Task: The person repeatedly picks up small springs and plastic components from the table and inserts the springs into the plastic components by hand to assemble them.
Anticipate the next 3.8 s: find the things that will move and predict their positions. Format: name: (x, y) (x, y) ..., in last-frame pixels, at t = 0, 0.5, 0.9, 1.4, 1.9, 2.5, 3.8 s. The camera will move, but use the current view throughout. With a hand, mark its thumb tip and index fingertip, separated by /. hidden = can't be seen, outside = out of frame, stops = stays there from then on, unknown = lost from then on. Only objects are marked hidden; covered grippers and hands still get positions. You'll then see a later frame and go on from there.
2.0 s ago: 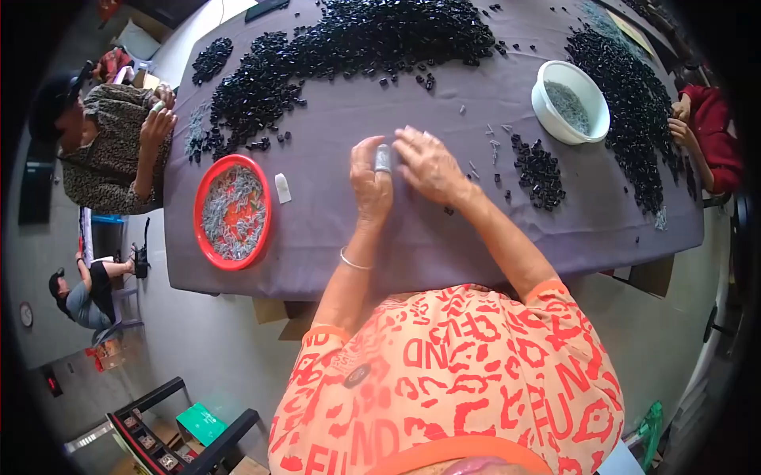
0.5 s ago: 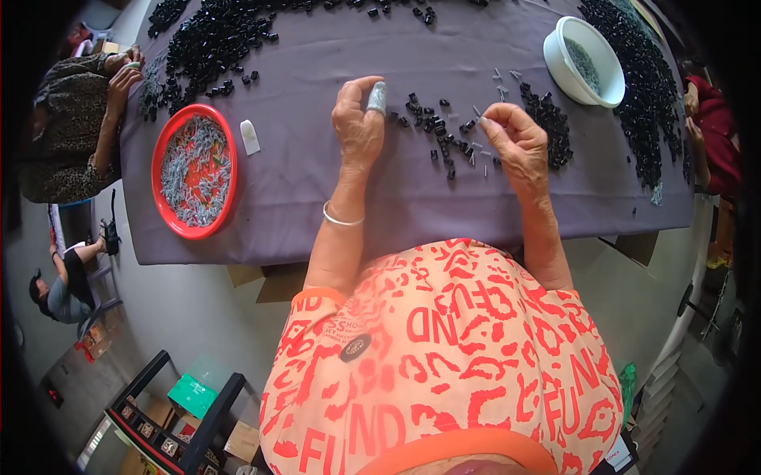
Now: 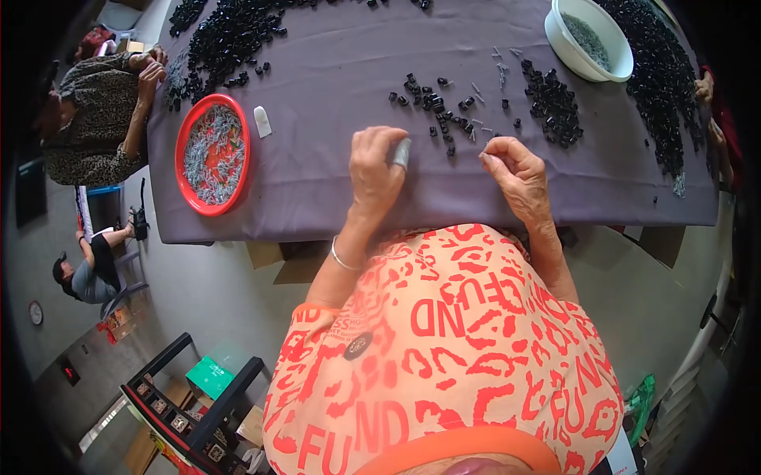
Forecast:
small metal spring: (482, 154) (474, 155) (464, 146) (449, 162) (446, 175) (440, 162) (439, 155)
small black plastic component: (433, 131) (434, 138) (435, 144) (445, 163) (443, 175) (435, 162) (433, 157)
small black plastic housing: (463, 106) (463, 106) (463, 106) (463, 106) (463, 106) hidden (454, 126)
left hand: (402, 145)/(401, 136) (431, 136)/(430, 125) (427, 148)/(429, 140) (438, 172)/(439, 158) (438, 183)/(440, 171) (427, 167)/(429, 158) (424, 159)/(427, 151)
right hand: (483, 157)/(484, 154) (478, 157)/(479, 153) (468, 148)/(466, 144) (455, 165)/(457, 159) (454, 179)/(452, 172) (465, 105)/(463, 95) (459, 129)/(453, 118)

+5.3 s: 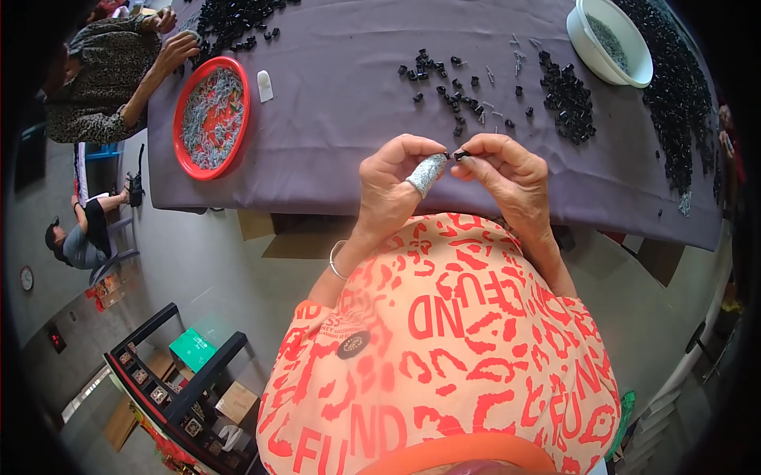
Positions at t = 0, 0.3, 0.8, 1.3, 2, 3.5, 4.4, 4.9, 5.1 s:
small black plastic housing: (460, 156) (458, 159) (456, 160) (449, 165) (426, 159) hidden hidden hidden hidden
left hand: (438, 164)/(439, 148) (442, 171)/(444, 155) (443, 171)/(446, 157) (436, 178)/(438, 165) (403, 169)/(406, 156) (426, 164)/(425, 163) (425, 161)/(421, 158) stops
right hand: (466, 163)/(463, 149) (466, 167)/(463, 153) (463, 167)/(460, 156) (457, 173)/(451, 162) (437, 163)/(426, 151) (438, 172)/(429, 151) (437, 169)/(429, 145) (384, 187)/(375, 144) (383, 185)/(376, 139)

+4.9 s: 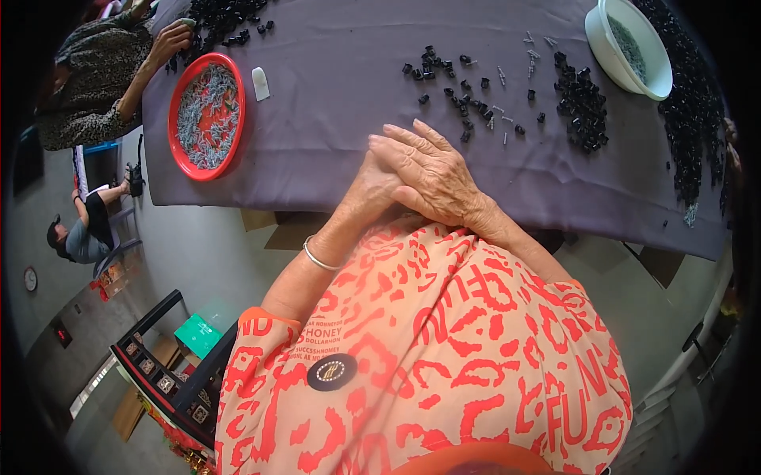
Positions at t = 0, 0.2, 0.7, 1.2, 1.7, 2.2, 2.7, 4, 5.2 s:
small metal spring: hidden hidden (436, 180) (436, 180) (436, 168) (435, 156) (446, 163) (449, 178) hidden
small black plastic component: hidden hidden (433, 170) (433, 170) (431, 165) (428, 159) (440, 167) (441, 181) (451, 169)
small black plastic housing: hidden hidden (441, 208) (442, 203) (462, 170) (469, 166) (473, 167) (461, 177) (455, 166)
left hand: (420, 168)/(418, 155) (425, 166)/(421, 157) (412, 158)/(414, 152) (395, 178)/(394, 165) (425, 174)/(431, 160) (424, 167)/(418, 157) (433, 170)/(434, 163) (433, 186)/(429, 173) (442, 177)/(440, 164)
right hand: (386, 192)/(378, 146) (385, 189)/(379, 140) (463, 152)/(460, 129) (448, 207)/(445, 192) (464, 179)/(464, 167) (472, 171)/(469, 152) (472, 171)/(472, 155) (470, 181)/(463, 168) (465, 174)/(458, 163)

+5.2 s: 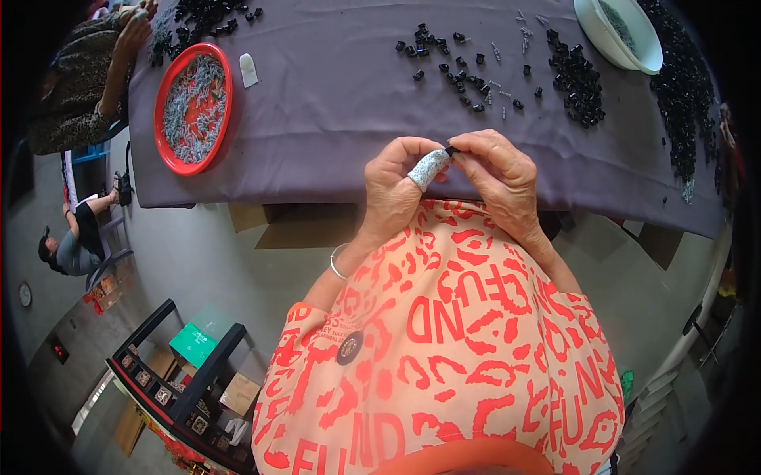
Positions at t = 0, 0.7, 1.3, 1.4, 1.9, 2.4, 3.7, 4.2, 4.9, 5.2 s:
left hand: (439, 161)/(436, 148) (425, 165)/(429, 155) (423, 166)/(428, 155) (423, 168)/(428, 156) (420, 165)/(426, 156) (428, 162)/(430, 158) (424, 162)/(427, 157) (426, 164)/(432, 159) (402, 177)/(407, 153) (406, 177)/(407, 152)
right hand: (463, 158)/(455, 146) (443, 168)/(440, 158) (438, 166)/(440, 159) (437, 165)/(440, 159) (437, 168)/(440, 159) (438, 169)/(439, 161) (432, 170)/(437, 164) (434, 176)/(438, 164) (378, 175)/(364, 140) (378, 183)/(367, 146)

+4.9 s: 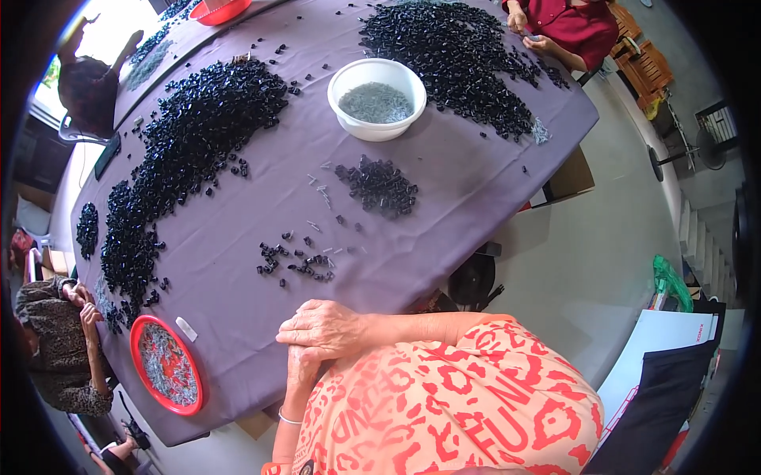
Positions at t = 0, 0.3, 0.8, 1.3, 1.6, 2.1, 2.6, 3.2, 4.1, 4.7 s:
small black plastic component: (282, 283) (282, 283) (282, 283) (282, 283) (282, 283) hidden hidden hidden (318, 314) (318, 320)
left hand: (325, 341)/(318, 323) (327, 340)/(316, 323) (295, 333)/(295, 323) (177, 364)/(165, 353) (247, 312)/(240, 304) (284, 278)/(277, 273) (312, 305)/(311, 297) (317, 311)/(317, 304) (324, 313)/(321, 305) (322, 317)/(322, 311)
right hand: (303, 357)/(280, 339) (305, 362)/(283, 343) (360, 252)/(355, 248) (330, 246)/(331, 241) (333, 241)/(333, 239) (339, 260)/(334, 255) (319, 303)/(317, 297) (327, 304)/(328, 300) (334, 306)/(332, 301) (337, 309)/(332, 304)

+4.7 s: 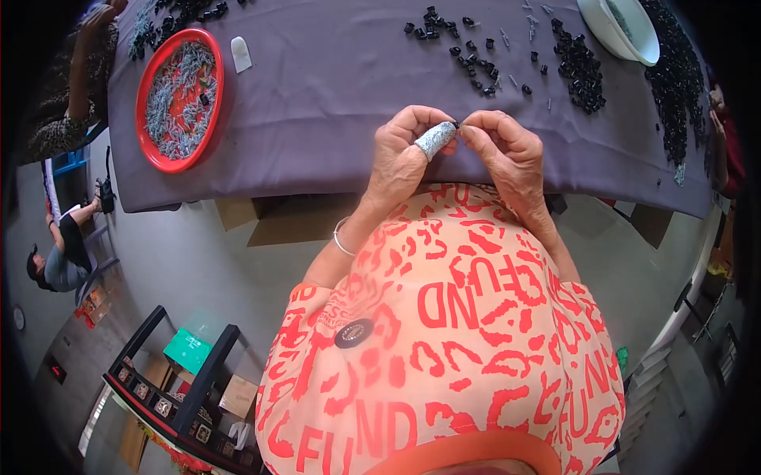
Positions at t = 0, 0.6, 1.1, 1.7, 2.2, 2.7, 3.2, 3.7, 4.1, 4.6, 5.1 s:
small black plastic component: (455, 125) (457, 129) (452, 132) (457, 123) (450, 130) (434, 118) (434, 115) (455, 129) (461, 134) (463, 135) (453, 131)
small metal spring: (459, 126) (462, 129) (454, 132) (460, 125) (450, 122) (440, 118) (440, 114) (464, 127) hidden hidden hidden
small black plastic housing: (489, 91) (489, 91) (489, 91) (489, 91) (489, 91) (485, 86) (481, 80) (477, 126) (469, 133) (467, 133) (456, 131)
left hand: (445, 127)/(448, 121) (449, 139)/(451, 127) (443, 137)/(446, 130) (451, 130)/(453, 120) (439, 137)/(444, 129) (426, 124)/(429, 116) (425, 120)/(427, 113) (446, 138)/(444, 123) (450, 142)/(450, 129) (454, 141)/(455, 129) (431, 135)/(440, 125)
right hand: (467, 131)/(464, 123) (469, 133)/(467, 126) (462, 136)/(461, 132) (470, 131)/(468, 124) (461, 133)/(463, 126) (471, 78)/(472, 63) (479, 86)/(476, 76) (483, 133)/(484, 118) (472, 143)/(474, 128) (473, 139)/(475, 129) (461, 132)/(464, 114)

